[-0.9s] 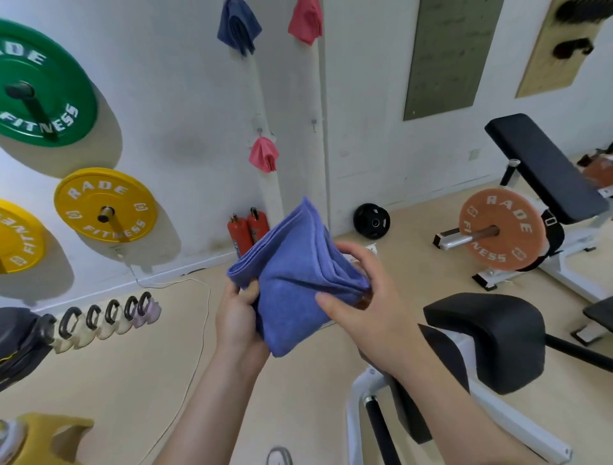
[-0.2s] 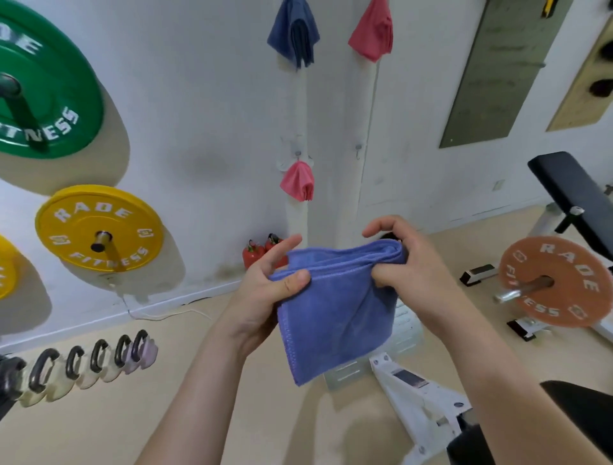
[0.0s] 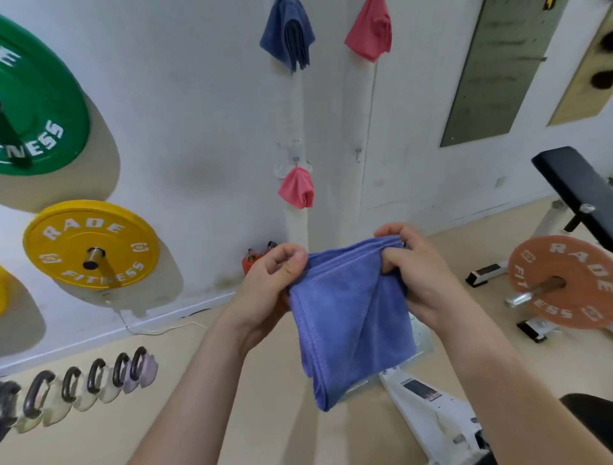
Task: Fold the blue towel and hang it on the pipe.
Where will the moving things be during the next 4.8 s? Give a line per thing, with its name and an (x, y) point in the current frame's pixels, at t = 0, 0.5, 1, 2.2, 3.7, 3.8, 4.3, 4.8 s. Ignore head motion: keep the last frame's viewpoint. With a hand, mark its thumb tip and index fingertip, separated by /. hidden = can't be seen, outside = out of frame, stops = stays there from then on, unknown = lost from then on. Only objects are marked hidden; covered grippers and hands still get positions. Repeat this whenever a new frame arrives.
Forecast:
blue towel: (351, 316) (345, 206) (329, 146) (381, 51) outside outside outside outside
left hand: (317, 257)/(317, 259) (322, 190)/(318, 171) (318, 135)/(318, 132) (383, 9)/(389, 14) outside outside outside outside
right hand: (383, 270)/(372, 241) (363, 189)/(365, 184) (338, 147)/(338, 146) (390, 21)/(385, 29) outside outside outside outside

